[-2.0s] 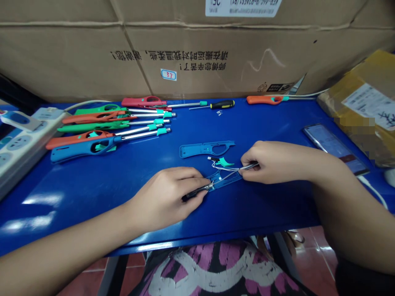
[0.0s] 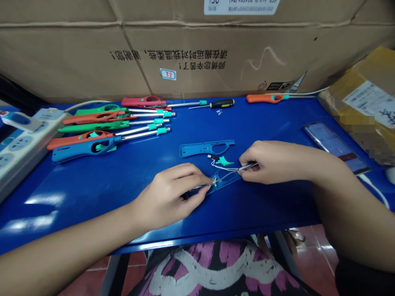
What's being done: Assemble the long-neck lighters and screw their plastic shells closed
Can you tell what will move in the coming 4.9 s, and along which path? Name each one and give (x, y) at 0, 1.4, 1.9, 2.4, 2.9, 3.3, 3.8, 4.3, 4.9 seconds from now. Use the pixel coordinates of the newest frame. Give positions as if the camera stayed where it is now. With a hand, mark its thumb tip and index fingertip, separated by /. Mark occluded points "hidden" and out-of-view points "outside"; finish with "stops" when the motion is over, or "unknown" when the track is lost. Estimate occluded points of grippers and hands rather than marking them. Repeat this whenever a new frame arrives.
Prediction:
blue lighter shell half: (221, 181) (212, 171) (213, 173) (213, 173) (213, 173) (216, 173) (216, 178) stops
metal lighter neck with green tip and wires: (251, 166) (248, 162) (244, 165) (244, 165) (244, 165) (247, 159) (251, 148) stops
lighter fuel tank with valve: (195, 191) (192, 174) (194, 173) (194, 170) (193, 170) (193, 171) (196, 171) (197, 170) (199, 170)
left hand: (208, 188)/(217, 184) (200, 177)/(208, 173) (201, 176)/(207, 172) (200, 174)/(206, 168) (200, 173)/(212, 166) (199, 173)/(209, 167) (202, 174)/(212, 169) (200, 182)/(220, 178) (201, 174)/(213, 169)
right hand: (247, 170)/(262, 173) (242, 168)/(257, 171) (239, 169)/(253, 173) (237, 170)/(252, 173) (236, 170)/(251, 173) (240, 166)/(249, 167) (217, 164)/(218, 167) (214, 167)/(221, 177) (218, 169)/(220, 173)

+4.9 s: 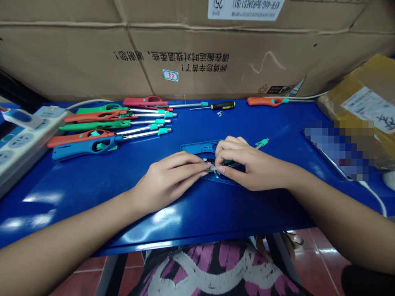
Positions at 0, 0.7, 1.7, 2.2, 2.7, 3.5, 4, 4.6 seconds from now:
blue lighter shell half: (216, 178) (216, 178) (216, 178) (216, 178) (216, 178) (216, 178) (216, 178) (203, 175)
left hand: (202, 175)/(213, 170) (201, 174)/(212, 168) (202, 177)/(213, 171) (203, 179)/(213, 168) (204, 178)/(214, 172) (204, 176)/(213, 169) (202, 176)/(213, 172) (198, 180)/(203, 169)
right hand: (219, 170)/(221, 174) (221, 169)/(221, 175) (218, 173)/(221, 177) (221, 171)/(222, 175) (220, 173)/(222, 178) (218, 170)/(220, 173) (215, 180)/(214, 172) (207, 177)/(209, 171)

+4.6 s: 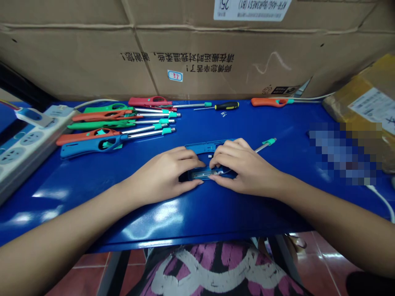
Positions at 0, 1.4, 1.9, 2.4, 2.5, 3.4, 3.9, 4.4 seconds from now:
blue lighter shell half: (207, 174) (214, 172) (218, 168) (221, 168) (220, 168) (208, 167) stops
metal lighter neck with green tip and wires: (258, 150) (260, 148) (252, 154) (254, 153) (253, 153) (259, 160) stops
left hand: (201, 180)/(207, 169) (208, 183)/(216, 177) (205, 180)/(213, 173) (203, 185)/(216, 181) (201, 183)/(214, 181) (196, 173)/(207, 174) stops
right hand: (211, 177)/(212, 171) (218, 173)/(220, 169) (227, 157)/(228, 156) (253, 160)/(246, 158) (249, 159)/(247, 161) (220, 180)/(204, 167) (223, 182)/(206, 163) (217, 187)/(205, 164)

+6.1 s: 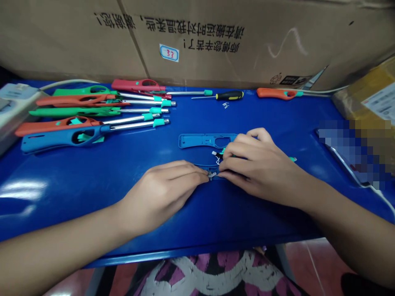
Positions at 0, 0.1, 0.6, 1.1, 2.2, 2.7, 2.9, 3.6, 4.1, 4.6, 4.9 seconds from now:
blue lighter shell half: (212, 171) (212, 171) (212, 172) (213, 174) (214, 176) (216, 176) (215, 176) (215, 176) (214, 175) (218, 176) (222, 176)
left hand: (199, 186)/(211, 182) (199, 186)/(211, 182) (202, 180)/(210, 179) (203, 178)/(212, 180) (204, 181)/(214, 184) (202, 184)/(215, 179) (202, 189)/(214, 179) (200, 192)/(212, 178) (193, 199)/(213, 183) (198, 176)/(210, 166) (206, 186)/(218, 175)
right hand: (223, 171)/(225, 173) (222, 171)/(225, 171) (217, 169)/(213, 164) (221, 163)/(213, 166) (218, 169)/(214, 169) (220, 164)/(215, 169) (220, 166)/(215, 169) (215, 169)/(214, 169) (213, 170)/(215, 169) (225, 160)/(220, 163) (258, 163)/(248, 161)

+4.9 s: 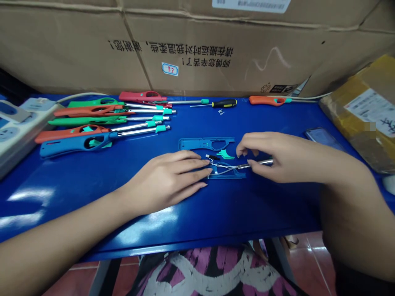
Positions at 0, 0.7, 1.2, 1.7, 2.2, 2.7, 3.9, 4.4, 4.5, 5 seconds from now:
blue lighter shell half: (217, 173) (208, 164) (206, 164) stops
metal lighter neck with green tip and wires: (262, 163) (252, 161) (251, 162) (248, 158) (243, 160) (240, 161) (236, 161) (234, 162) stops
left hand: (203, 183)/(213, 173) (192, 171)/(202, 165) stops
right hand: (249, 162)/(241, 161) (241, 164)/(238, 168) (238, 164)/(237, 170) (234, 161)/(231, 166) (223, 167)/(232, 169) (224, 168)/(239, 174) (218, 166)/(232, 173) (217, 170)/(226, 171) (218, 170)/(221, 167) (219, 168)/(215, 170)

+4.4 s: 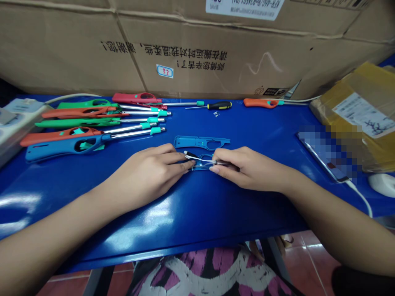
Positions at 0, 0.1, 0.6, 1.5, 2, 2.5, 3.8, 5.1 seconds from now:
metal lighter neck with green tip and wires: (228, 164) (228, 164) (227, 164) (235, 162) (244, 162) (244, 163) (238, 163) (235, 167)
left hand: (188, 173)/(197, 165) (188, 173)/(197, 165) (188, 173)/(197, 166) (188, 173)/(197, 166) (188, 173)/(198, 165) (188, 174)/(197, 165) (189, 174)/(197, 164) (178, 171)/(186, 168)
right hand: (212, 172)/(221, 172) (213, 172)/(216, 169) (214, 170)/(210, 172) (225, 164)/(218, 168) (232, 168)/(235, 166) (233, 167)/(237, 167) (223, 167)/(236, 173) (223, 171)/(236, 176)

